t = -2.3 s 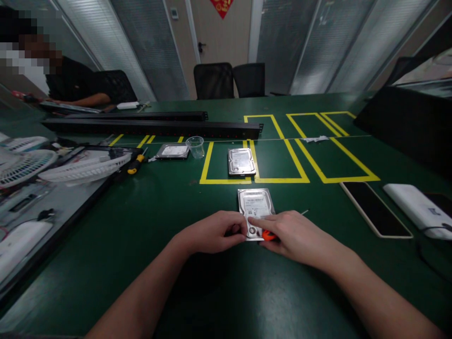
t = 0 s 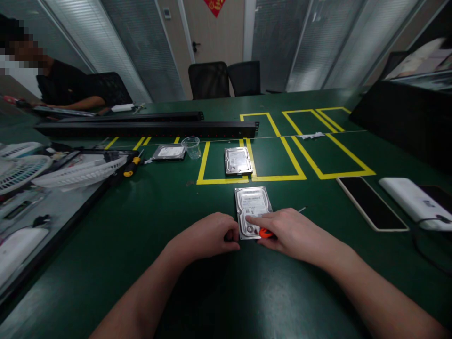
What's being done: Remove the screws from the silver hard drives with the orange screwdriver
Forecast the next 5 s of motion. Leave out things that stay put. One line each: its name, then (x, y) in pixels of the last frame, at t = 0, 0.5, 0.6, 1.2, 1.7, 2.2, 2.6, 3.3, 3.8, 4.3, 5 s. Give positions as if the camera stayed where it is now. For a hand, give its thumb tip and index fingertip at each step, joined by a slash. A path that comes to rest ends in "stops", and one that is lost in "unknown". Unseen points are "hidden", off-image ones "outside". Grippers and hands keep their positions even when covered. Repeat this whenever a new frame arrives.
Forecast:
orange screwdriver: (267, 232) (266, 232) (267, 232) (267, 232) (266, 232) (267, 232) (267, 232) (267, 232) (267, 232) (267, 232) (288, 218)
left hand: (238, 249)/(234, 246) (236, 238)/(239, 242) (238, 239)/(241, 244) (240, 241)/(241, 244) (240, 239)/(243, 240) (242, 238)/(242, 240) (242, 239)/(243, 240) (243, 239)/(242, 239) (243, 239)/(240, 239) (243, 239)/(240, 239) (237, 246)/(248, 222)
right hand: (264, 238)/(247, 222) (264, 238)/(247, 221) (263, 238)/(247, 222) (264, 238)/(247, 222) (264, 238)/(247, 223) (264, 238)/(246, 222) (263, 239)/(247, 221) (264, 239)/(247, 222) (264, 239)/(247, 222) (264, 239)/(247, 222) (276, 229)/(263, 209)

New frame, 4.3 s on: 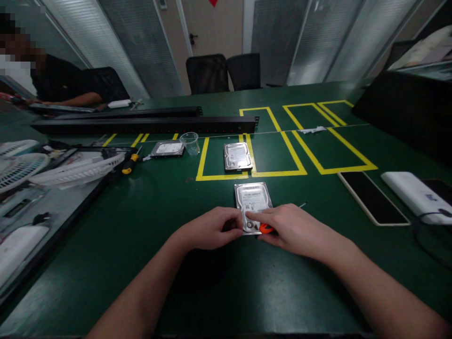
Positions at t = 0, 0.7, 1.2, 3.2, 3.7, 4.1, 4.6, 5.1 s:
orange screwdriver: (267, 228) (289, 213) (277, 210) (248, 215) (249, 213) stops
left hand: (243, 234)/(241, 235) (237, 242)/(248, 218) (239, 240)/(250, 217) (240, 239)/(245, 228) stops
right hand: (264, 234)/(247, 218) (277, 224)/(263, 205) (295, 189)/(272, 221) (257, 203)/(243, 215) (259, 202)/(240, 214) (263, 200)/(241, 204) (265, 200)/(245, 207) (252, 213)/(249, 207)

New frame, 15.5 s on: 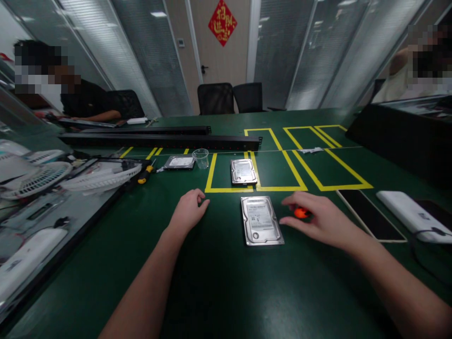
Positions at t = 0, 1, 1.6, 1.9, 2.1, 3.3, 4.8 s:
orange screwdriver: (302, 213) (287, 225) (281, 223) (285, 222) (287, 222) (288, 223) (313, 200)
left hand: (208, 201)/(205, 202) (208, 203)/(207, 204) (256, 224)/(257, 228) (276, 240)/(274, 243) (274, 240)/(273, 242) (273, 243)/(273, 245) (238, 250)/(245, 203)
right hand: (285, 223)/(284, 210) (281, 249)/(268, 213) (274, 248)/(262, 211) (279, 245)/(267, 211) (280, 246)/(269, 212) (282, 247)/(269, 213) (315, 198)/(299, 197)

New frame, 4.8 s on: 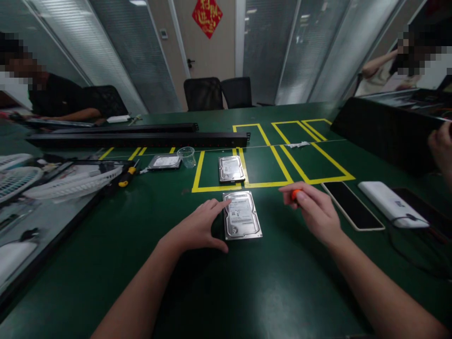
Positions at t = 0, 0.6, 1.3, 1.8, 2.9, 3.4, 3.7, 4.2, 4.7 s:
orange screwdriver: (295, 195) (293, 211) (285, 211) (279, 214) (279, 217) (281, 217) (282, 215) (279, 215) (277, 218)
right hand: (296, 192)/(282, 192) (304, 200)/(291, 215) (297, 201)/(282, 216) (284, 210)/(280, 211) (278, 216)/(279, 212) (280, 214)/(281, 213) (296, 202)/(270, 214) (286, 208)/(275, 212) (283, 210)/(277, 209)

